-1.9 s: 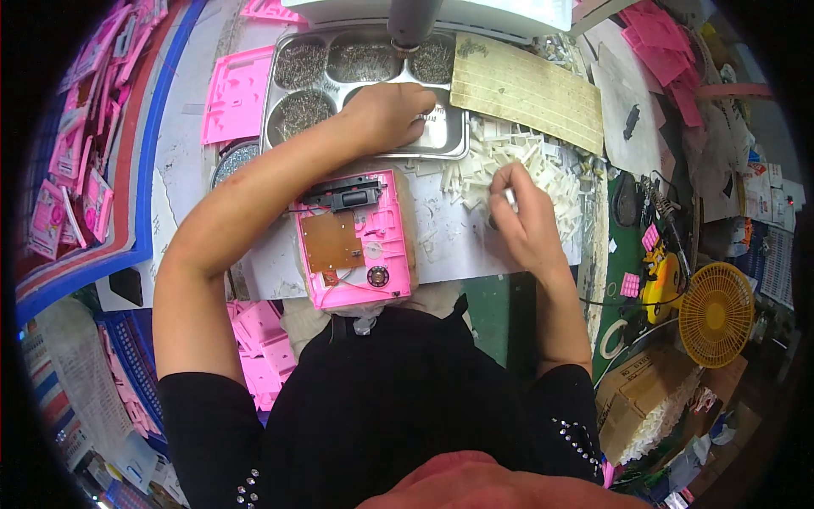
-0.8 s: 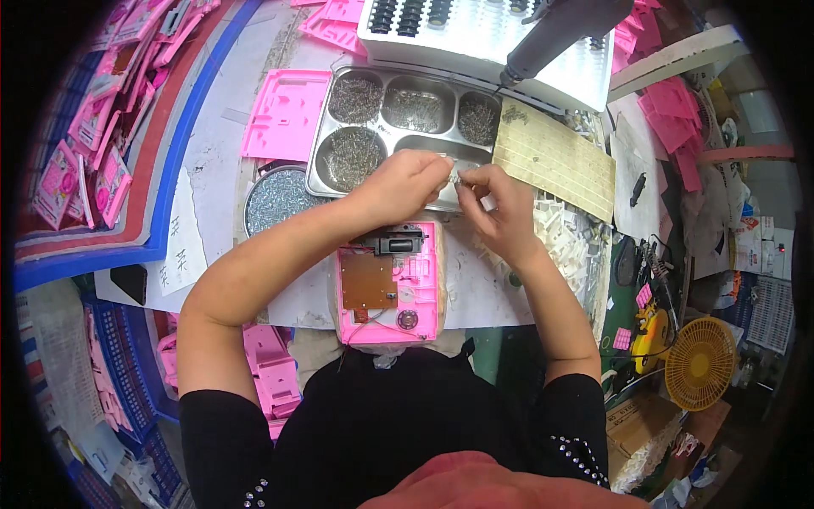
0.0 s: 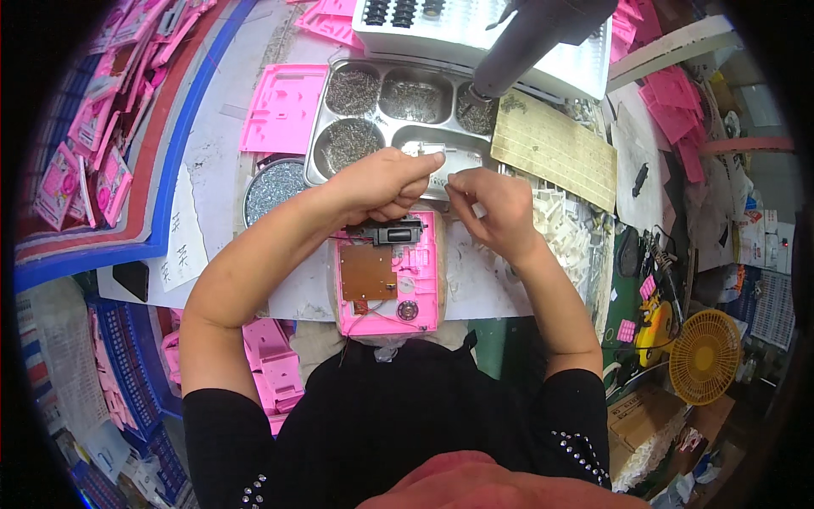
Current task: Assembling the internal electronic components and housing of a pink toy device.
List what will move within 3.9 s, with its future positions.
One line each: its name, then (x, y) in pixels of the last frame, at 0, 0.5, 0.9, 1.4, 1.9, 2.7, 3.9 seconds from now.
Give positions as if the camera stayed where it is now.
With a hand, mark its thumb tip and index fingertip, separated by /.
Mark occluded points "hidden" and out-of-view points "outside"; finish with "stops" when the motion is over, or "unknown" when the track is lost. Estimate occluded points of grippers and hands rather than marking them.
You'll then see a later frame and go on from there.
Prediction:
small white plastic latch: (448, 187) (442, 181) (445, 183) hidden hidden (434, 288) (507, 306)
small metal coil spring: hidden hidden hidden hidden hidden (421, 295) (483, 296)
left hand: (437, 154)/(402, 189) (444, 160)/(420, 188) (445, 165)/(433, 187) (432, 178)/(416, 206) (434, 195)/(420, 211) (415, 299)/(427, 308) (413, 283)/(412, 273)
right hand: (451, 193)/(454, 185) (448, 196)/(454, 185) (447, 198)/(453, 190) (447, 202)/(447, 192) (438, 180)/(439, 191) (449, 283)/(426, 270) (507, 316)/(501, 290)

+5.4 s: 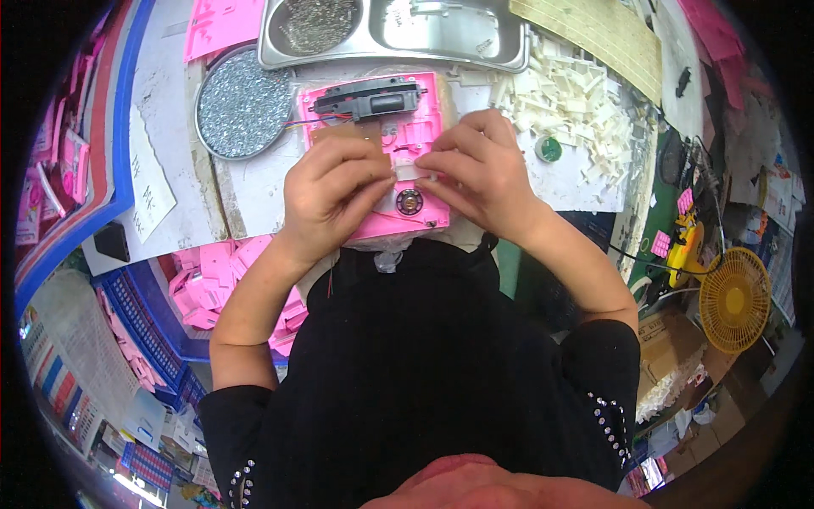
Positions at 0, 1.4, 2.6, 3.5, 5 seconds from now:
small silver motor: hidden hidden (598, 109) (640, 154) (468, 187)
left hand: (389, 186)/(387, 172) (389, 164)/(398, 139) (592, 112)/(572, 105) outside (448, 208)/(445, 165)
right hand: (429, 183)/(426, 163) (599, 34)/(598, 27) (593, 126)/(609, 95) (645, 176)/(636, 120) (474, 207)/(455, 156)

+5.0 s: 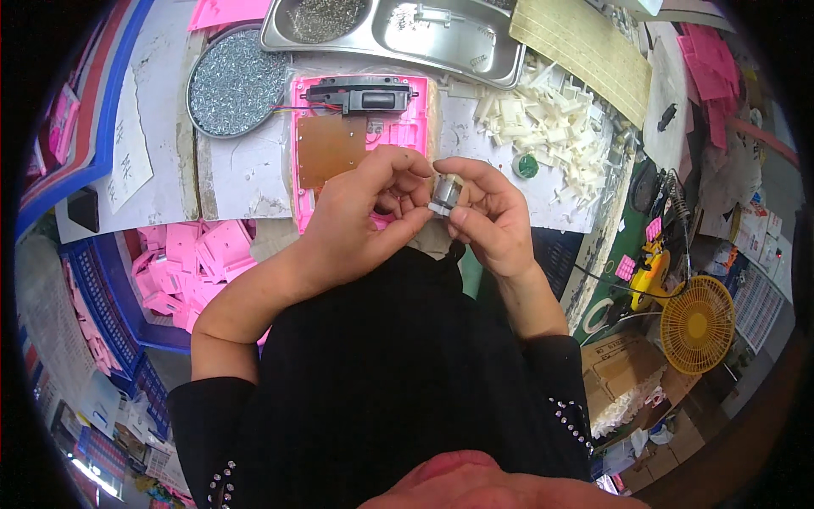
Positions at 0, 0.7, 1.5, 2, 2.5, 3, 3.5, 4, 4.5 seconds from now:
small silver motor: (445, 193) (432, 208) (422, 173) (416, 135) (421, 136) (416, 135) (411, 134) stops
left hand: (423, 211)/(426, 169) (400, 214)/(397, 200) (368, 188)/(357, 164) (319, 137)/(312, 110) (326, 143)/(318, 138) (323, 150)/(314, 141) (310, 168)/(299, 139) (379, 143)/(398, 117) (390, 118)/(395, 117)
right hand: (449, 214)/(436, 162) (422, 220)/(427, 190) (425, 187)/(421, 154) (416, 149)/(418, 125) (418, 151)/(421, 125) (354, 128)/(350, 117) (378, 129)/(373, 117) (412, 137)/(413, 127) (538, 168)/(547, 152)

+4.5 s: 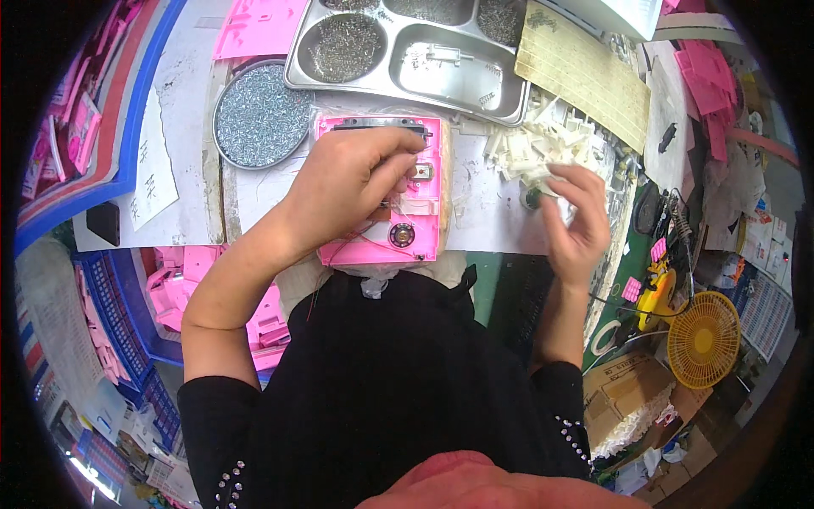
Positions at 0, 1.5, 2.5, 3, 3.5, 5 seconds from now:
black soldering iron: hidden (456, 128) (515, 238) (508, 237) (507, 237) (514, 239)
left hand: (408, 157)/(412, 157) (400, 172)/(403, 173) (409, 185)/(405, 178) (410, 184)/(409, 171) stops
right hand: (543, 200)/(551, 185) (418, 170)/(444, 107) (505, 241)/(522, 225) (497, 244)/(509, 229) (494, 243)/(507, 228) (502, 246)/(516, 232)

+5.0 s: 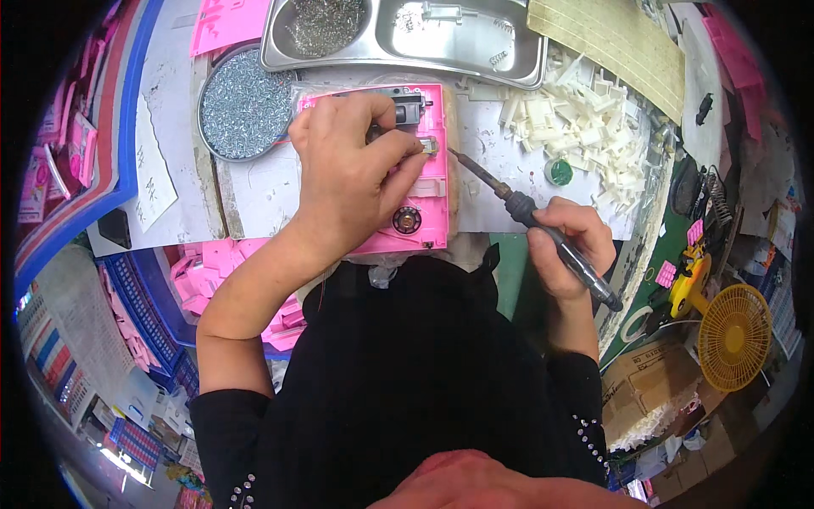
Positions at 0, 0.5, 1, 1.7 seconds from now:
black soldering iron: (537, 223) (530, 213) (521, 212) (530, 213)
right hand: (523, 231)/(539, 215) (515, 222)/(532, 204) (505, 217)/(521, 202) (515, 220)/(531, 203)

